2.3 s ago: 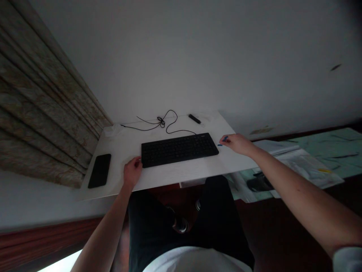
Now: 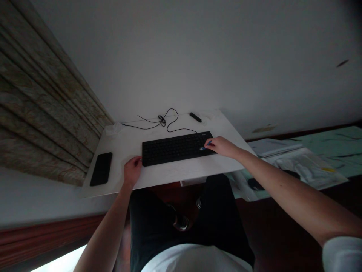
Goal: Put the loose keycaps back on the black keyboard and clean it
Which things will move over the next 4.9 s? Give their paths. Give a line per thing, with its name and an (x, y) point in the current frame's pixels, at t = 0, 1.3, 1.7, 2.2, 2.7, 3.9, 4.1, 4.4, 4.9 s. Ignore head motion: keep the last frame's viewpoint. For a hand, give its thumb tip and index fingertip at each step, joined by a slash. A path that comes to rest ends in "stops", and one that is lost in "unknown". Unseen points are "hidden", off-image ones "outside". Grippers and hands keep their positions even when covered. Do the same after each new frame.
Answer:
small blue cleaning brush: (206, 145) (141, 156) (159, 154) (194, 147) (228, 141) (150, 162) (160, 161) (154, 161) (166, 161)
right hand: (205, 147)/(204, 149) (141, 157)/(140, 159) (159, 154)/(158, 156) (194, 149)/(193, 151) (225, 144)/(224, 146) (147, 165)/(147, 164) (157, 162)/(157, 162) (151, 161)/(150, 162) (162, 162)/(162, 164)

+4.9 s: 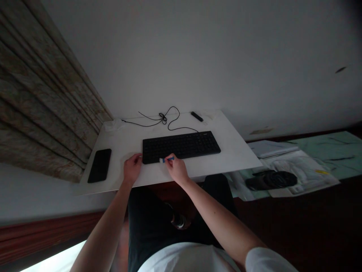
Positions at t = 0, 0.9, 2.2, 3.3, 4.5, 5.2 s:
small blue cleaning brush: (167, 159) (159, 160) (188, 157) (196, 155) (179, 157) (184, 156)
right hand: (164, 160)/(163, 162) (158, 160)/(158, 162) (187, 158)/(186, 159) (195, 155)/(194, 156) (177, 158)/(176, 159) (184, 157)/(183, 158)

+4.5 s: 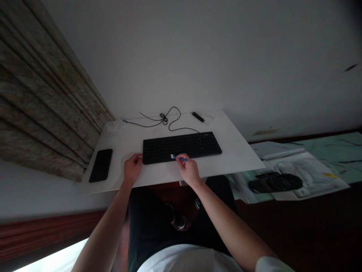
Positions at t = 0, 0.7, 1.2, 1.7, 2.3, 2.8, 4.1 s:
small blue cleaning brush: (179, 158) (184, 156) (185, 157) (168, 158) (186, 158) (189, 158) (217, 155)
left hand: (140, 159)/(143, 155) (139, 159)/(142, 155) (140, 159)/(143, 155) (141, 159)/(144, 155) (152, 159)/(147, 151) (153, 159)/(148, 152) (181, 166)/(184, 159)
right hand: (177, 159)/(176, 160) (183, 158)/(183, 158) (183, 158)/(183, 159) (166, 158)/(166, 160) (185, 158)/(185, 161) (189, 157)/(189, 159) (218, 154)/(217, 156)

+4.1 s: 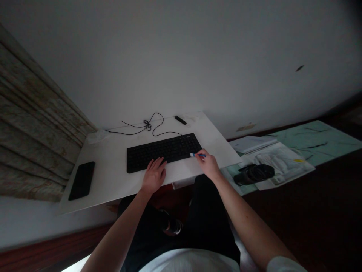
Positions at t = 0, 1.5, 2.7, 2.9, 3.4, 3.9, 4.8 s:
small blue cleaning brush: (197, 155) (211, 142) (204, 138) (206, 143) (199, 143) (136, 148) (125, 163)
left hand: (165, 170)/(168, 163) (128, 163)/(129, 157) (131, 163)/(131, 157) (131, 163)/(131, 157) (127, 163)/(129, 158) (129, 171)/(127, 165) (120, 174)/(124, 164)
right hand: (197, 154)/(198, 156) (206, 143)/(209, 144) (201, 139)/(202, 141) (203, 145)/(203, 147) (196, 143)/(196, 146) (134, 149)/(133, 150) (123, 166)/(126, 168)

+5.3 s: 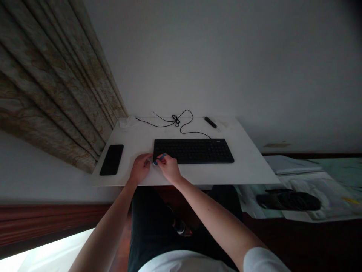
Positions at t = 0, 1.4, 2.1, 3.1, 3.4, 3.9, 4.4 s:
small blue cleaning brush: (159, 159) (224, 163) (193, 156) (189, 153) (207, 153) (237, 153) (241, 153)
left hand: (148, 162)/(154, 156) (157, 162)/(156, 155) stops
right hand: (157, 160)/(156, 159) (223, 162)/(223, 164) (193, 155)/(192, 156) (188, 156)/(185, 156) (206, 155)/(204, 155) (236, 154)/(233, 154) (237, 153)/(234, 153)

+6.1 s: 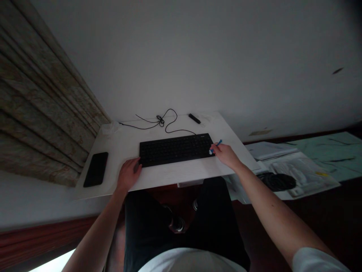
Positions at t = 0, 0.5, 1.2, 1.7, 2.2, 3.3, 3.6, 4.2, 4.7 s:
small blue cleaning brush: (215, 147) (209, 146) (171, 149) (141, 153) (162, 151) (223, 142) (228, 138) (181, 161) (137, 144)
left hand: (140, 165)/(141, 159) (140, 165)/(141, 159) (140, 165)/(141, 158) (139, 165)/(139, 158) (139, 165)/(139, 158) (140, 165)/(140, 159) (139, 163)/(139, 158) (180, 160)/(180, 156) (130, 149)/(131, 149)
right hand: (212, 144)/(210, 150) (206, 145)/(204, 151) (167, 150)/(165, 154) (138, 155)/(138, 159) (160, 155)/(159, 158) (219, 146)/(220, 150) (221, 140)/(218, 143) (183, 167)/(186, 173) (210, 145)/(209, 148)

